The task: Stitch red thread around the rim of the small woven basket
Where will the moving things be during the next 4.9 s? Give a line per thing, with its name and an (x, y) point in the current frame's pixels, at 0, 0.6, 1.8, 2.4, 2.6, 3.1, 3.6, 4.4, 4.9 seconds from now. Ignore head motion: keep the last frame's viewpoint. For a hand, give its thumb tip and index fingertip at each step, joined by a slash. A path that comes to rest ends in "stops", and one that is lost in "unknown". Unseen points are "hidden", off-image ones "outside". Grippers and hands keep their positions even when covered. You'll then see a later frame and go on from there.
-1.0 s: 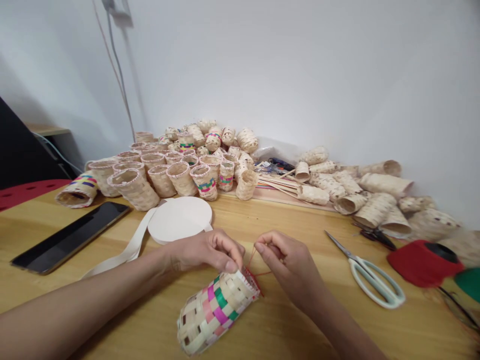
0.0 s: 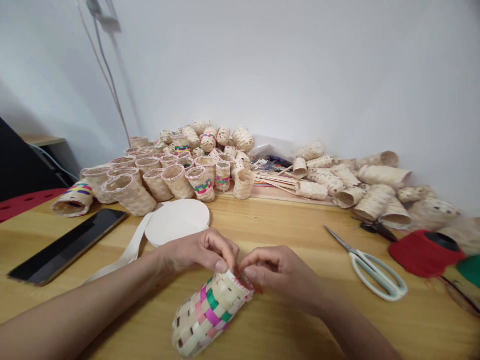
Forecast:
small woven basket with pink and green band: (211, 311) (213, 320) (218, 300) (239, 248) (240, 248) (242, 248) (242, 249) (241, 243) (243, 245)
red thread with needle: (245, 276) (254, 251) (271, 247) (257, 240) (257, 240) (257, 241) (257, 243) (273, 259) (273, 265)
left hand: (227, 273)/(232, 280) (232, 277)/(236, 285) (232, 257)/(235, 262) (242, 238)/(245, 245) (242, 239)/(245, 246) (242, 238)/(246, 246) (244, 242)/(252, 243) (240, 238)/(250, 237) (241, 238)/(250, 240)
right hand: (244, 273)/(236, 279) (260, 240)/(264, 252) (276, 230)/(269, 216) (259, 242)/(255, 247) (259, 242)/(254, 247) (259, 242)/(253, 247) (257, 244)/(254, 250) (262, 241)/(257, 244) (259, 243)/(254, 247)

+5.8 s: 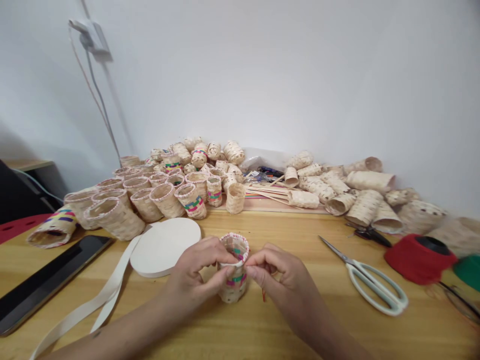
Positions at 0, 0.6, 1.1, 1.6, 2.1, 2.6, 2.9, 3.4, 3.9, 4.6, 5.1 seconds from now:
small woven basket with pink and green band: (234, 269) (232, 269) (232, 270) (234, 271) (233, 273) (234, 275) (235, 275) (234, 274) (234, 275) (235, 275) (229, 254)
red thread with needle: (263, 290) (265, 290) (265, 291) (263, 291) (248, 263) (247, 264) (247, 265) (247, 265) (247, 265) (247, 265) (249, 262)
left hand: (236, 266)/(243, 270) (229, 257)/(236, 262) (230, 260)/(237, 266) (233, 266)/(241, 269) (229, 259)/(234, 266) (231, 261)/(236, 269) (233, 264)/(240, 270) (230, 260)/(234, 268) (231, 262)/(238, 268) (231, 264)/(239, 269) (231, 274)/(239, 277)

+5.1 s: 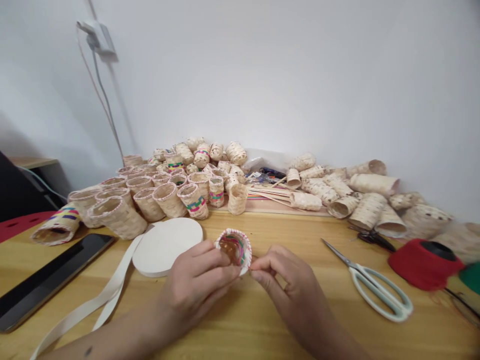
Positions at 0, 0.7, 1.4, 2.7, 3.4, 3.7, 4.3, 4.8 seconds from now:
small woven basket with pink and green band: (233, 256) (227, 251) (230, 276) (229, 272) (229, 250) (228, 249) (229, 252) (233, 254)
red thread with needle: (252, 264) (250, 256) (260, 263) (254, 252) (254, 253) (252, 252) (252, 257) (252, 259)
left hand: (234, 276)/(242, 279) (231, 265)/(237, 267) (233, 266)/(239, 274) (232, 257)/(237, 266) (235, 263)/(242, 264) (234, 267)/(242, 264) (236, 270)/(242, 266) (238, 271)/(246, 268)
right hand: (255, 269)/(252, 279) (257, 265)/(249, 268) (267, 253)/(261, 261) (253, 266)/(243, 268) (254, 268)/(245, 273) (251, 269)/(247, 279) (248, 267)/(246, 276) (251, 265)/(245, 256)

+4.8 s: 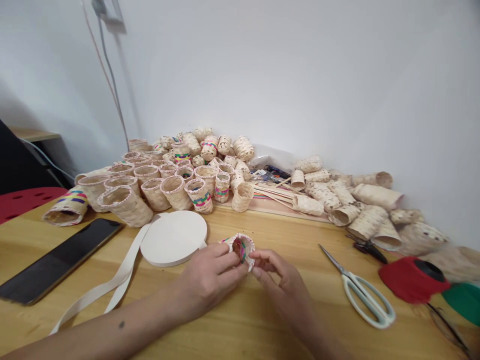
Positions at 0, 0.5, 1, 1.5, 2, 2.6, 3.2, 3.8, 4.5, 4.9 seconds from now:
small woven basket with pink and green band: (238, 255) (244, 266) (245, 279) (241, 268) (225, 322) (192, 328) (183, 319) (188, 350) outside outside
red thread with needle: (256, 262) (258, 269) (267, 287) (252, 281) (260, 273) (254, 279) (235, 278) (249, 255) (275, 255) (284, 255)
left hand: (243, 273)/(249, 270) (250, 290)/(258, 293) (247, 297)/(261, 309) (243, 289)/(248, 296) (234, 331)/(237, 338) (211, 282)/(211, 291) (198, 264)/(196, 276) (215, 291)/(220, 297) (206, 321)/(212, 329) (201, 335)/(202, 348)
right hand: (254, 267)/(249, 258) (258, 272)/(255, 281) (280, 255)/(269, 257) (252, 274)/(245, 281) (281, 214)/(281, 224) (264, 239)/(263, 231) (237, 299)/(222, 270) (273, 226)/(277, 237) (304, 224)/(305, 228) (314, 226)/(314, 229)

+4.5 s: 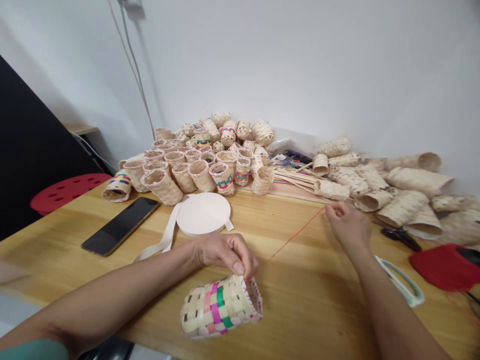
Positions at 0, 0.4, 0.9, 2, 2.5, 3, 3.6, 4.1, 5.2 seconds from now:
small woven basket with pink and green band: (221, 306) (217, 310) (214, 313) (252, 229) (253, 230) (253, 230) (248, 215) (250, 214) (253, 255)
red thread with needle: (295, 236) (305, 236) (313, 237) (300, 218) (303, 217) (304, 217) (290, 218) (288, 213) (272, 213)
left hand: (241, 275)/(245, 283) (239, 282)/(239, 294) (239, 289)/(235, 300) (254, 219)/(253, 219) (256, 223)/(259, 227) (256, 222)/(258, 226) (256, 223)/(257, 227) (254, 226)/(262, 226) (264, 245)/(267, 251)
right hand: (328, 208)/(328, 212) (338, 210)/(338, 214) (347, 212)/(345, 216) (281, 220)/(270, 219) (272, 226)/(263, 226) (272, 226)/(262, 225) (265, 230)/(258, 232) (262, 230)/(258, 232) (272, 227)/(270, 238)

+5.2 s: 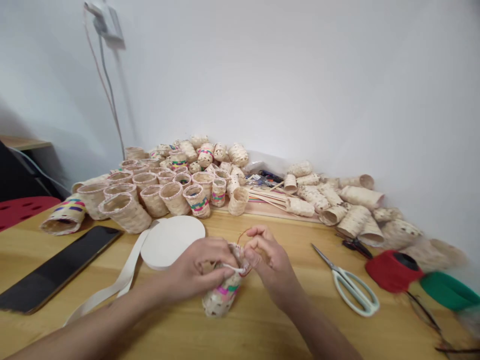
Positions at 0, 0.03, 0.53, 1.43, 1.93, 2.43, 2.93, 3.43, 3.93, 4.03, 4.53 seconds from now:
small woven basket with pink and green band: (224, 285) (222, 291) (215, 332) (200, 331) (201, 330) (201, 336) (200, 339) (223, 293) (225, 265) stops
red thread with needle: (244, 237) (243, 238) (255, 281) (230, 290) (231, 291) (260, 259) (271, 253) (282, 245) (275, 240) stops
left hand: (235, 273)/(239, 279) (235, 274)/(237, 281) (232, 302)/(231, 310) (216, 295)/(219, 300) (218, 292)/(223, 297) (217, 301)/(221, 304) (216, 306)/(221, 308) (231, 278)/(239, 280) (234, 260)/(232, 262) (232, 258)/(233, 259) (226, 250)/(229, 252)
right hand: (244, 252)/(242, 264) (243, 253)/(242, 265) (283, 223)/(283, 224) (237, 291)/(228, 287) (232, 289)/(234, 295) (272, 235)/(272, 239) (286, 232)/(286, 237) (300, 226)/(299, 221) (244, 257)/(238, 256) (242, 259)/(236, 261) (246, 257)/(240, 262)

